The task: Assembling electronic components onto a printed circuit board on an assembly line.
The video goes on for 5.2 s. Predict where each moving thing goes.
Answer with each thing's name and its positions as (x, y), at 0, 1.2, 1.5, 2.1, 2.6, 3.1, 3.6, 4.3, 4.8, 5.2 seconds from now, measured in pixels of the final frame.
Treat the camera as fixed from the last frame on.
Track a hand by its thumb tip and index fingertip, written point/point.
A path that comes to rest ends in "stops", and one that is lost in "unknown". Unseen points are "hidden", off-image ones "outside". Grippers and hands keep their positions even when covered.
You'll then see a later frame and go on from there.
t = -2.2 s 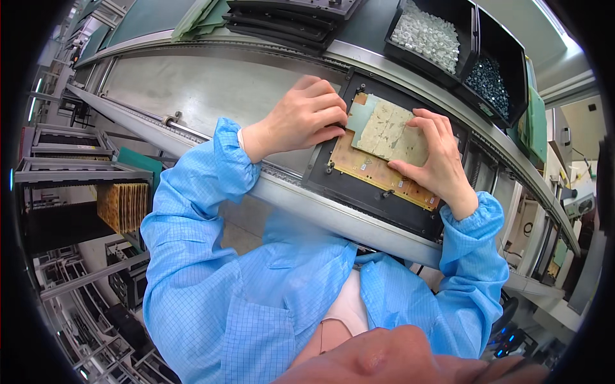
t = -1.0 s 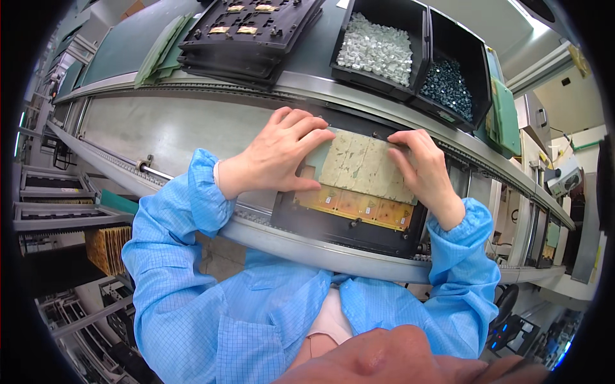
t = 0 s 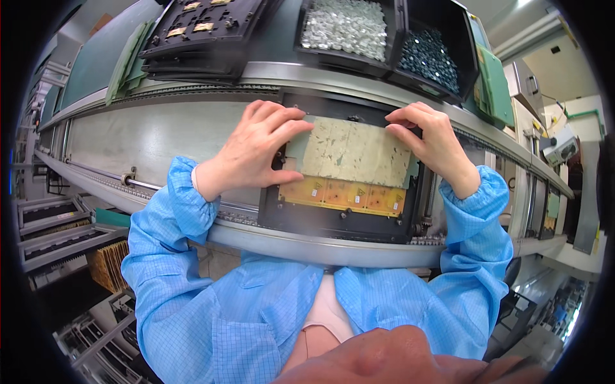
worn beige and green cover plate: (354, 152) (363, 132) (361, 133) (440, 164) (440, 164) (440, 164) (440, 164) (425, 146) (442, 148) (428, 137)
black carrier tray with circuit board: (344, 169) (344, 169) (344, 169) (344, 169) (349, 183) (413, 190) (449, 187) (423, 169) (442, 171) (428, 159)
left hand: (294, 174)/(309, 127) (264, 145)/(278, 97) (260, 150)/(281, 100) (269, 138)/(274, 102) (262, 159)/(267, 154) (328, 187)/(345, 154) (345, 200)/(381, 72) (303, 270)/(412, 117) (386, 160)/(407, 118) (369, 145)/(396, 104)
right hand: (394, 129)/(394, 119) (383, 158)/(393, 155) (388, 160)/(396, 156) (411, 172)/(417, 166) (457, 200)/(453, 205) (508, 224)/(491, 210) (466, 152)/(463, 143) (432, 169)/(447, 122) (473, 137)/(476, 126) (466, 137)/(466, 133)

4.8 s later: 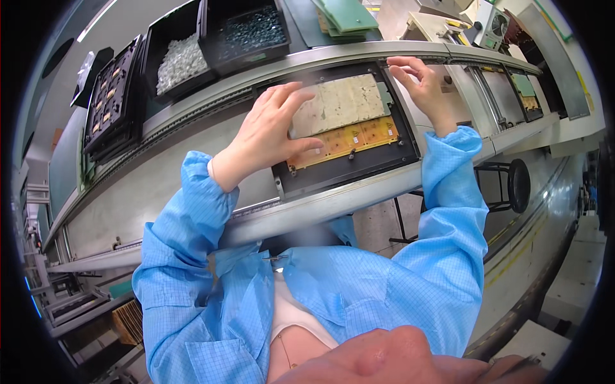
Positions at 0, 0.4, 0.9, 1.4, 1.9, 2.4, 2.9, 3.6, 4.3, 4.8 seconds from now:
worn beige and green cover plate: (336, 104) (336, 99) (334, 98) (450, 113) stops
black carrier tray with circuit board: (338, 125) (340, 119) (338, 120) (454, 125) stops
black carrier tray with clips: (111, 96) (111, 96) (111, 96) (111, 96) (111, 96) (147, 85) (160, 94) (265, 160) (279, 149) (323, 92)
left hand: (315, 143)/(311, 97) (298, 139)/(299, 91) (298, 140)/(299, 92) (274, 138)/(274, 106) (182, 157)/(182, 155) (158, 88)/(143, 116) (155, 113)/(141, 133) (214, 170)/(206, 146) (223, 147)/(216, 120) (191, 225)/(179, 214)
right hand: (391, 71)/(389, 60) (381, 75)/(381, 72) (378, 80)/(379, 76) (402, 74)/(401, 72) (346, 175)/(343, 162) (411, 132)/(417, 128) (412, 90)/(413, 85) (345, 105)/(333, 105) (351, 129)/(347, 110) (358, 110)/(354, 96)

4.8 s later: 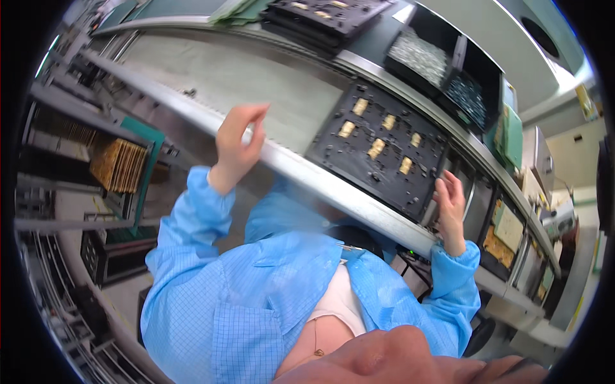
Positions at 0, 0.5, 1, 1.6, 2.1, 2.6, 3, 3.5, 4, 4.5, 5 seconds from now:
yellow circuit board panel: hidden (129, 158) (129, 158) (129, 158) (129, 158) (118, 166) (149, 180) (370, 143) (459, 155) (487, 169) (474, 161)
left hand: (265, 124)/(270, 106) (250, 280)/(247, 272) (264, 273)/(257, 268) (186, 139)/(184, 134) (161, 146)/(159, 140) (137, 159)/(132, 158) (194, 145)/(189, 136) (364, 183)/(374, 169) unknown
right hand: (440, 181)/(444, 171) (491, 130)/(490, 116) (440, 140)/(433, 132) unknown

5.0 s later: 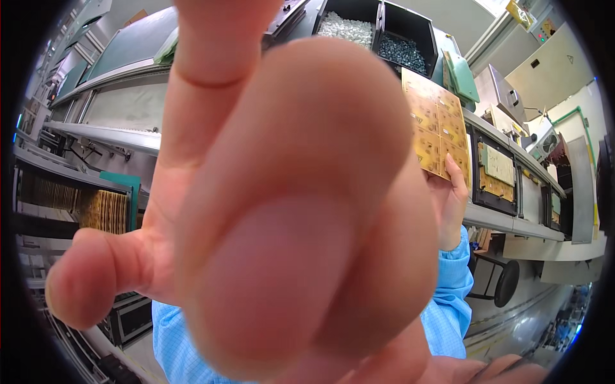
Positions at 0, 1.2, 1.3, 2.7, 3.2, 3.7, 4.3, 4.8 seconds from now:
yellow circuit board panel: (434, 130) (376, 122) (371, 120) (358, 128) stops
left hand: (68, 252)/outside (338, 150)/(392, 111) (336, 149)/(389, 109) (302, 154)/(308, 136) (314, 158)/(307, 154) (314, 155)/(302, 153) (369, 175)/(351, 176) (371, 174)/(351, 176)
right hand: (451, 157)/(445, 138) (411, 126)/(400, 117) (413, 123)/(402, 117) (406, 179)/(409, 165) (407, 182)/(410, 177) (411, 172)/(416, 178) (420, 120)/(423, 115) (417, 121)/(423, 122)

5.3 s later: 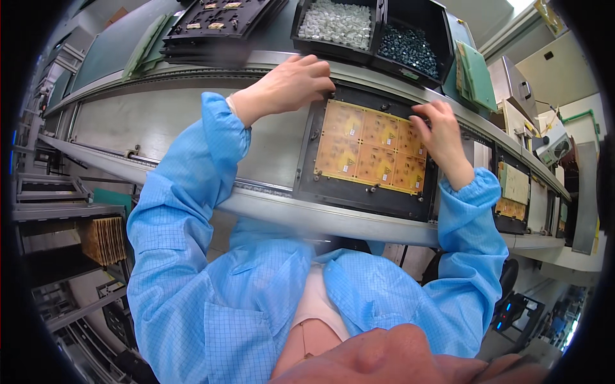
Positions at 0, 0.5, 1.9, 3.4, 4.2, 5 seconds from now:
left hand: (318, 93)/(327, 84) (326, 96)/(324, 96) (340, 33)/(337, 34) (376, 110)/(376, 104) (373, 103)/(372, 99) (348, 39)/(347, 34)
right hand: (416, 116)/(419, 110) (389, 108)/(395, 107) (389, 131)/(396, 137) (415, 114)/(408, 106) (407, 114)/(402, 106) (406, 128)/(401, 120)

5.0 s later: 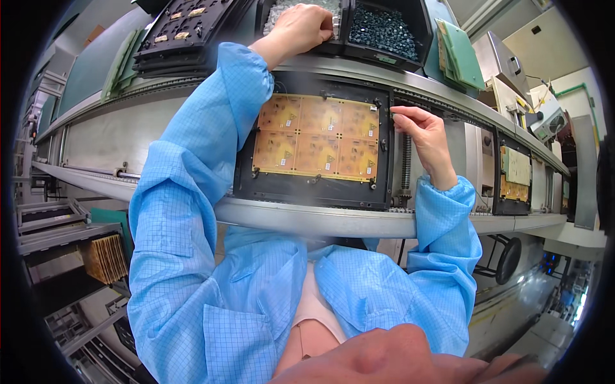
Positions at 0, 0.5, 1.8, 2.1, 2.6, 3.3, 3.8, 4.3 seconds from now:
small white connector: hidden hidden (338, 93) (345, 101) (369, 127) (364, 121) (371, 120) (373, 121)
left hand: (327, 31)/(325, 27) (333, 20)/(330, 17) (337, 92)/(339, 94) (345, 100)/(348, 99) (365, 126)/(370, 125) (360, 117)/(359, 114) (368, 121)/(362, 114) (368, 119)/(364, 115)
right hand: (397, 117)/(391, 109) (392, 118)/(389, 113) (397, 37)/(391, 32) (392, 35)/(392, 30) (398, 121)/(396, 113) (397, 116)/(394, 109) stops

